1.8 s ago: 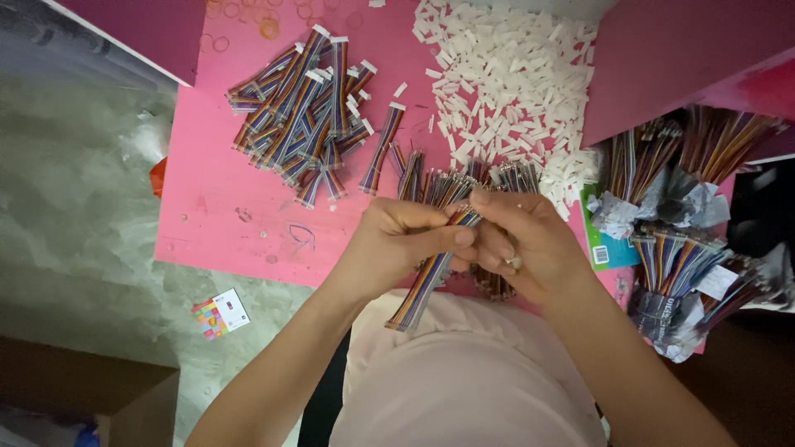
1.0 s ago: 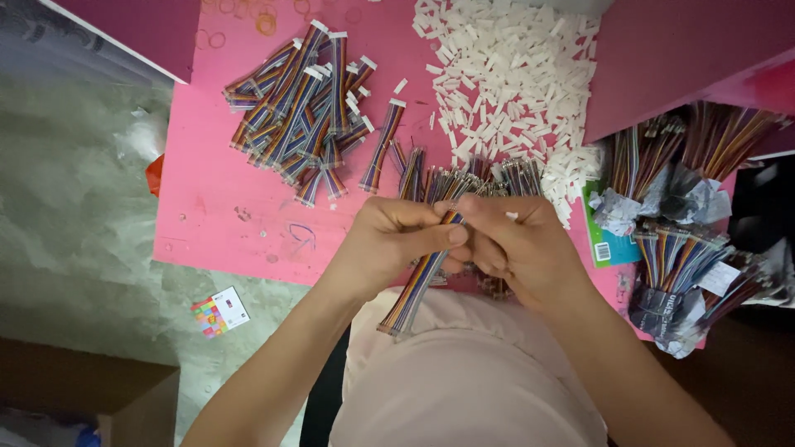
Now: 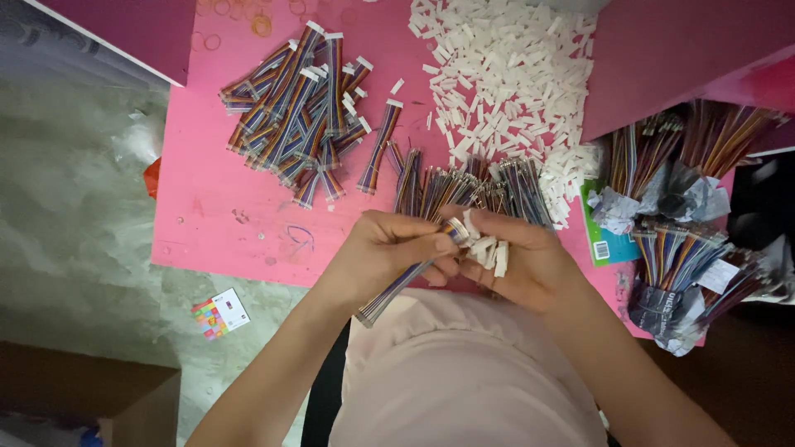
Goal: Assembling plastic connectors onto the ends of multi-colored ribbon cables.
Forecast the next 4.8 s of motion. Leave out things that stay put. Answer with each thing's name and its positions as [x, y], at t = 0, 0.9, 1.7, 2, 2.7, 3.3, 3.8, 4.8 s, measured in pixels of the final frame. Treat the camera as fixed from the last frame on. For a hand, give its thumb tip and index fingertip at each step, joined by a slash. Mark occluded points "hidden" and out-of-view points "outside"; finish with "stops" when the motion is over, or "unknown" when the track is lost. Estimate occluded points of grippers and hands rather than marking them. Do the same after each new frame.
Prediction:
multi-colored ribbon cable: [409, 273] [412, 276] [395, 281] [390, 283] [389, 271] [395, 263] [397, 263] [405, 249]
handful of white plastic connectors: [487, 252] [504, 269] [520, 276] [515, 262] [503, 245] [509, 239] [502, 238] [512, 262]
white plastic connector: [471, 223] [470, 244] [470, 253] [468, 251] [461, 248] [466, 243] [463, 245] [476, 231]
left hand: [442, 239]/[455, 246] [451, 252]/[461, 258] [445, 258]/[447, 270] [446, 259]/[443, 273] [448, 260]/[438, 269] [460, 250]/[448, 267] [444, 249]/[440, 262] [450, 254]/[434, 230]
right hand: [478, 212]/[449, 213] [476, 247]/[446, 230] [480, 251]/[461, 238] [477, 250]/[462, 242] [464, 252]/[460, 243] [471, 242]/[463, 239] [464, 244]/[459, 242] [480, 226]/[470, 224]

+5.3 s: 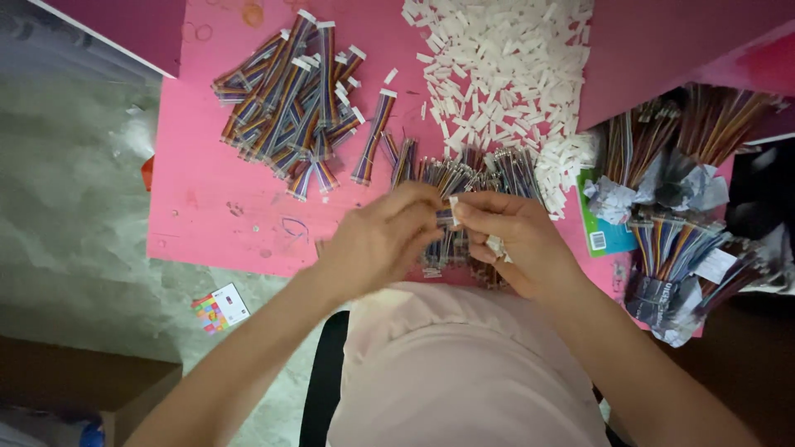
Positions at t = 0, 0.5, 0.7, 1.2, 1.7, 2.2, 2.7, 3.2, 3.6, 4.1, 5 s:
multi-colored ribbon cable: [388, 231] [337, 102] stops
multi-colored ribbon cable: hidden hidden hidden [424, 160] [450, 150] [419, 168] [421, 261] [418, 266] [418, 269] [394, 258] [397, 281]
handful of white plastic connectors: [498, 247] [490, 237] [462, 254] [479, 261] [490, 260] [481, 246] [514, 242] [512, 242] [510, 242] [509, 241] [530, 267]
white plastic connector: [455, 211] [364, 63] stops
white plastic connector: hidden hidden hidden hidden hidden hidden hidden hidden hidden [471, 202] [474, 250]
left hand: [434, 240]/[429, 227] [383, 229]/[373, 216] [393, 210]/[383, 211] [437, 229]/[449, 225] [449, 225]/[467, 200] [431, 187]/[448, 194] [449, 210]/[463, 212] [457, 220]/[466, 227] [455, 218]/[466, 232] [429, 215]/[439, 218] [450, 261]/[455, 271]
right hand: [463, 207]/[454, 207] [471, 198]/[457, 209] [439, 221]/[424, 232] [449, 233]/[453, 249] [459, 229]/[455, 239] [443, 252]/[444, 262] [492, 185]/[482, 229] [476, 188]/[461, 206] [473, 198]/[456, 203] [481, 206]/[461, 191] [490, 247]/[476, 239]

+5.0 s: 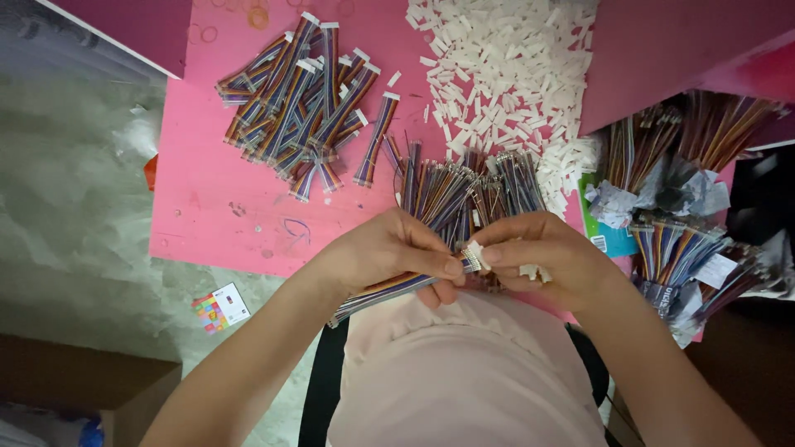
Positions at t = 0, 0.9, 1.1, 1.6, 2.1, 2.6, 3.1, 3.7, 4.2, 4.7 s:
multi-colored ribbon cable: [400, 284] [396, 281] [394, 279] [393, 280] [394, 277] [399, 273] [401, 255] [358, 176] [332, 114] [332, 114]
handful of white plastic connectors: [533, 272] [532, 271] [529, 269] [529, 270] [516, 239] [518, 238] [507, 243] [510, 254] [513, 264] hidden
white plastic connector: [477, 255] [476, 253] [474, 252] [476, 254] [473, 248] [475, 241] [465, 235] [411, 153] [333, 66] [333, 66]
left hand: [454, 266]/[458, 275] [455, 266]/[453, 274] [454, 263]/[451, 275] [455, 267]/[452, 278] [453, 261]/[451, 271] [453, 251]/[451, 268] [453, 248]/[443, 267] [392, 170]/[392, 169] [425, 253]/[410, 252] [457, 247]/[473, 242]
right hand: [493, 251]/[479, 243] [491, 250]/[472, 241] [486, 250]/[469, 246] [487, 251]/[470, 245] [478, 248]/[469, 241] [477, 244]/[472, 238] [469, 238]/[460, 231] [485, 206]/[471, 206] [484, 228]/[472, 243] [465, 252]/[478, 277]

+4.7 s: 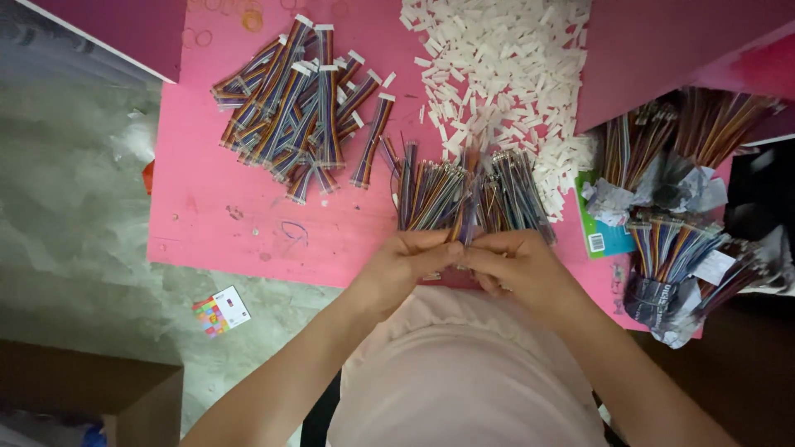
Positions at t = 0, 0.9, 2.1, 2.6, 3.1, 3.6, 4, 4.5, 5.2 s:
multi-colored ribbon cable: [472, 186] [438, 256] [435, 262] [433, 267] [429, 269] [422, 269] [405, 261] [406, 284] [401, 288]
handful of white plastic connectors: hidden hidden [520, 265] [519, 268] [509, 258] [500, 248] [494, 241] [504, 262] [527, 271]
white plastic connector: hidden hidden hidden hidden hidden hidden [469, 214] [465, 246] [470, 251]
left hand: [456, 249]/[472, 244] [464, 206]/[473, 214] [461, 223]/[472, 229] [460, 228]/[470, 235] [456, 229]/[468, 234] [456, 224]/[471, 233] [432, 217]/[446, 223] [448, 255]/[458, 262] [451, 267]/[457, 276]
right hand: [464, 254]/[478, 279] [512, 208]/[483, 211] [495, 193]/[511, 235] [488, 197]/[505, 238] [486, 203]/[471, 237] [477, 204]/[458, 210] [484, 213]/[465, 201] [474, 238]/[470, 249] [487, 255]/[470, 243]

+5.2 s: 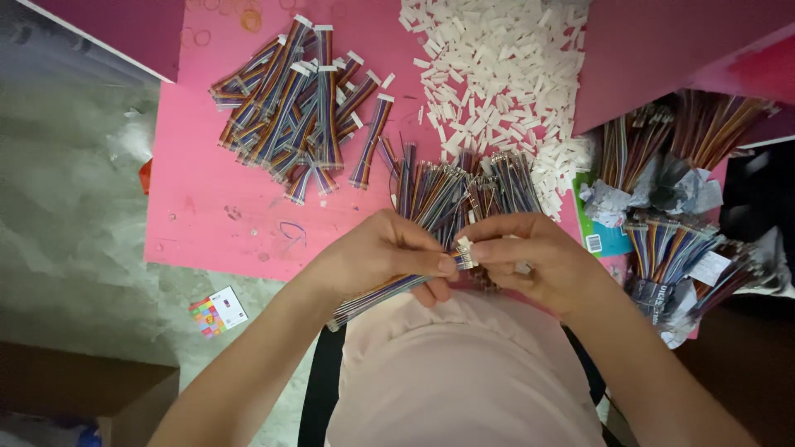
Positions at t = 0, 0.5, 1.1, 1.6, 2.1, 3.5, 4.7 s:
multi-colored ribbon cable: [397, 286] [390, 283] [391, 280] [386, 281] [388, 285] [322, 128] [322, 128]
handful of white plastic connectors: [522, 267] [521, 260] [516, 242] [515, 231] [506, 239] [524, 227] [489, 273]
white plastic connector: [466, 248] [464, 250] [468, 253] [464, 247] [457, 241] [345, 86] [345, 86]
left hand: [446, 262]/[452, 272] [445, 258]/[449, 270] [446, 261]/[448, 272] [449, 263]/[442, 275] [449, 258]/[442, 273] [381, 204]/[370, 179] [423, 172]/[439, 179]
right hand: [482, 251]/[465, 240] [481, 251]/[465, 239] [479, 255]/[465, 248] [479, 245]/[470, 242] [464, 250]/[460, 242] [511, 180]/[496, 202] [451, 290]/[439, 290]

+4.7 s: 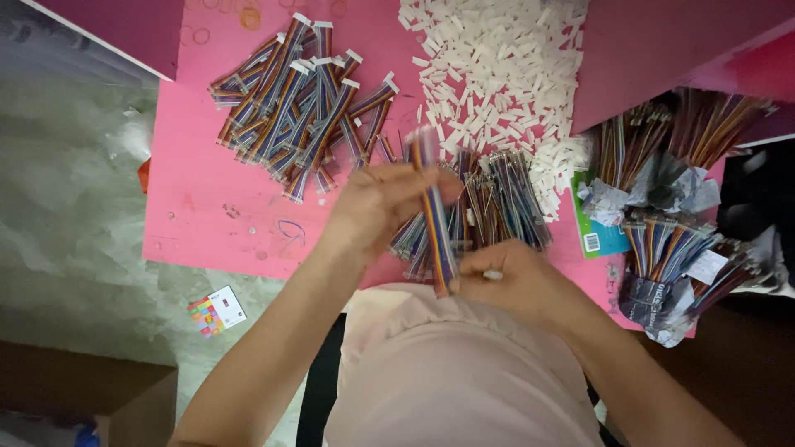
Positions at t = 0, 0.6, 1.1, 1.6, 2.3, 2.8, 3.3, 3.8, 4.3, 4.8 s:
multi-colored ribbon cable: [434, 214] [425, 271] [417, 262] [411, 263] [406, 271] [407, 276] [402, 286] [410, 290] [399, 287] [392, 285]
handful of white plastic connectors: [493, 273] [495, 253] [497, 234] [508, 261] [523, 269] [523, 267] [522, 266] [526, 272] [530, 279] [535, 280]
white plastic connector: hidden hidden [480, 217] [467, 221] [465, 243] [471, 238] [469, 248] [462, 251] [472, 257] [477, 262]
left hand: [429, 172]/[445, 179] [461, 223]/[468, 230] [451, 218]/[461, 226] [447, 223]/[458, 227] [445, 231]/[455, 238] [449, 233]/[461, 234] [444, 258]/[457, 258] [462, 275]/[465, 285] [452, 274]/[454, 282] [452, 272]/[453, 285]
right hand: [456, 291]/[443, 290] [488, 198]/[486, 229] [502, 193]/[461, 184] [483, 222]/[461, 214] [482, 241]/[464, 230] [480, 219]/[465, 229] [486, 251]/[472, 240] [476, 255]/[453, 249] [491, 257]/[466, 246] [492, 260]/[467, 250]

